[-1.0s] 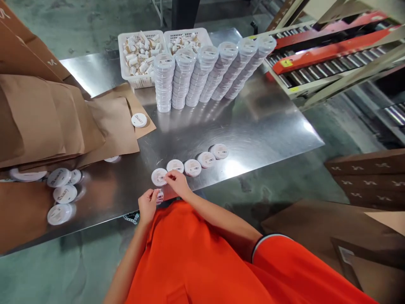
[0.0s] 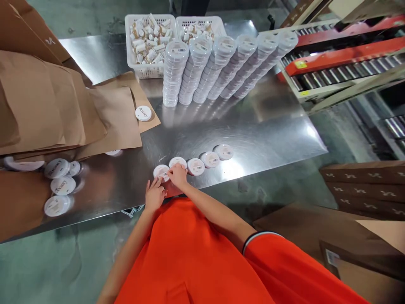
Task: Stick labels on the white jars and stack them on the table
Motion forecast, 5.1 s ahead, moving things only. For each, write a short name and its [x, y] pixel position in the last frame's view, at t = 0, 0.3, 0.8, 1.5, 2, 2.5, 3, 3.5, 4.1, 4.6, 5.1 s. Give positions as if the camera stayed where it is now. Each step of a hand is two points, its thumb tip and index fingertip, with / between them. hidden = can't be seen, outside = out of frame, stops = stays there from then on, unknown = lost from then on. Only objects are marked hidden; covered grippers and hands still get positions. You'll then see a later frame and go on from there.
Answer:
white round jar: [178, 164] [178, 164] [178, 164] [178, 164] [178, 164] [178, 164] [176, 164] [162, 172] [198, 162] [201, 164] [200, 166]
white round jar: [223, 152] [223, 152] [223, 152] [225, 151] [213, 154] [201, 162] [200, 164] [200, 164] hidden hidden hidden
strip of barcode labels: hidden hidden hidden [164, 193] [167, 200] [168, 201] [161, 204] [143, 213] [149, 198] [193, 184] [193, 182]
left hand: [163, 190]/[165, 196] [164, 191]/[166, 196] [165, 191]/[166, 197] [163, 186]/[163, 192] [166, 196]/[163, 197] [166, 199]/[163, 199] [159, 199]/[159, 202] [139, 211]/[140, 209] [147, 194]/[146, 193] [200, 172]/[192, 175] [196, 168]/[193, 171]
right hand: [168, 172]/[168, 175] [168, 173]/[168, 175] [170, 169]/[170, 168] [228, 160]/[223, 151] [216, 163]/[214, 153] [204, 172]/[202, 160] [181, 177]/[178, 160] [164, 185]/[158, 170] [201, 172]/[200, 158] [223, 149]/[214, 146] [207, 166]/[202, 157]

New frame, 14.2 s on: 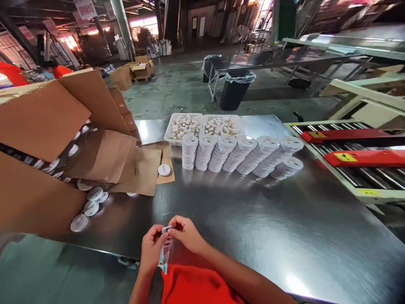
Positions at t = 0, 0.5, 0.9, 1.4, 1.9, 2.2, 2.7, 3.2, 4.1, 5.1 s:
white round jar: [164, 170] [163, 168] [163, 186] [161, 189] [161, 189] [161, 189] [161, 189] [161, 189] [217, 244] [221, 245]
white round jar: [132, 194] [132, 194] [132, 194] [132, 194] [132, 194] [131, 204] [161, 219] [177, 231] [177, 227] [173, 233]
white round jar: hidden hidden hidden [151, 171] [205, 196] stops
white round jar: hidden hidden hidden [133, 165] [138, 177] [148, 189] [171, 214] [202, 226] [202, 226] [191, 234]
white round jar: hidden hidden hidden [135, 155] [140, 165] [144, 176] [176, 194] [197, 205] stops
strip of barcode labels: [166, 247] [142, 212] [122, 199] [105, 187] [105, 186] [104, 189] [124, 219] [133, 272] [170, 265] hidden
brown paper sheet: [145, 171] [145, 171] [136, 167] [120, 162] [121, 162] [126, 161] [145, 174] stops
left hand: [169, 232]/[167, 234] [144, 196]/[143, 198] [119, 179]/[117, 182] [97, 165]/[93, 171] [100, 169]/[96, 175] [102, 171]/[97, 177] [122, 217]/[118, 225] [121, 277]/[113, 290] [178, 253]/[178, 257] [174, 260]/[174, 262]
right hand: [166, 231]/[169, 231] [170, 181]/[166, 175] [165, 194]/[161, 185] [147, 176]/[146, 169] [136, 184]/[135, 173] [132, 205]/[130, 192] [163, 220]/[161, 206] [177, 244]/[172, 229] [212, 251]/[215, 228] [190, 246]/[192, 229]

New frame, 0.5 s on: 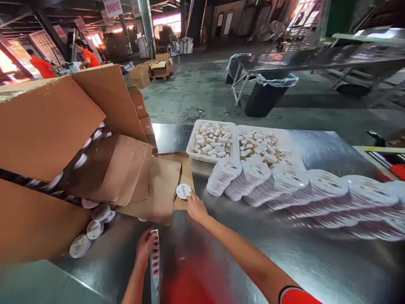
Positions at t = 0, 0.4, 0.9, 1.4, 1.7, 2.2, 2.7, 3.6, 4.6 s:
white round jar: [184, 191] [182, 216] [180, 222] [180, 222] [180, 222] [180, 222] [180, 222] outside outside
white round jar: [143, 219] [143, 219] [143, 219] [143, 219] [141, 229] [176, 259] [198, 286] [198, 282] [192, 291]
white round jar: hidden hidden [164, 184] [234, 234] stops
white round jar: hidden hidden [147, 180] [151, 196] [163, 215] [192, 263] [238, 295] [238, 295] [221, 303]
white round jar: hidden hidden [150, 168] [154, 181] [158, 198] [200, 233] [229, 256] stops
strip of barcode labels: [155, 256] [131, 237] [112, 216] [112, 213] [110, 220] [131, 280] outside outside hidden
brown paper sheet: [159, 191] [149, 183] [132, 174] [133, 174] [139, 173] [158, 191] stops
left hand: [158, 233]/[156, 231] [129, 205]/[127, 207] [105, 184]/[100, 190] [108, 189]/[103, 194] [109, 195]/[104, 200] [128, 278]/[123, 288] outside outside outside
right hand: [191, 209]/[186, 199] [183, 226]/[179, 211] [162, 196]/[161, 186] [148, 204]/[148, 188] [141, 234]/[140, 213] [180, 268]/[177, 243] outside/[192, 287] outside/[258, 302] outside/[221, 295]

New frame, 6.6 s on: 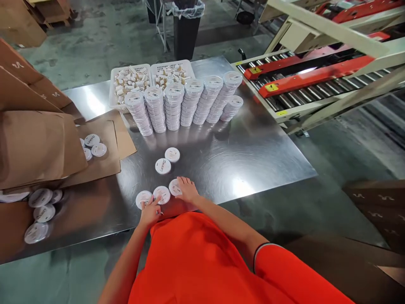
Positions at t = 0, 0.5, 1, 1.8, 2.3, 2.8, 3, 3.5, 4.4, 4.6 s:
white round jar: [172, 155] [172, 155] [172, 155] [172, 155] [176, 155] [208, 175] stops
white round jar: [163, 165] [163, 166] [173, 165] [192, 181] stops
strip of barcode labels: hidden hidden [144, 216] [142, 223] [141, 228] [147, 217] [147, 217] [164, 219] [180, 208] [178, 210]
left hand: [159, 214]/[160, 217] [158, 215]/[162, 217] [146, 215]/[146, 219] unknown
right hand: [178, 196]/[177, 178] [171, 183]/[165, 167] [175, 172]/[168, 157] [191, 178]/[184, 170] [178, 161]/[172, 150] [208, 170]/[214, 169] [212, 174]/[212, 166] [205, 181]/[204, 168] [180, 198]/[178, 195] [179, 198]/[177, 198]

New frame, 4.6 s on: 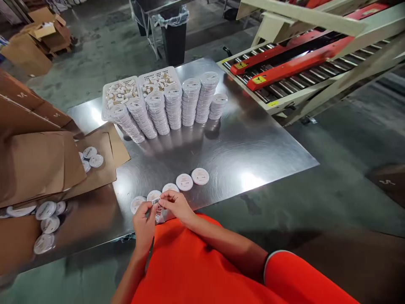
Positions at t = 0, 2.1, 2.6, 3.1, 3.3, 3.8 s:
strip of barcode labels: [159, 212] outside outside outside outside [76, 299]
small barcode label: [156, 202] [178, 165] [92, 210] [67, 240] [69, 237] [68, 229]
right hand: [157, 201]/[160, 200] [177, 171]/[183, 167] [87, 271]/[87, 225] [86, 271]/[65, 252] [90, 262]/[72, 241] [87, 242]/[70, 232]

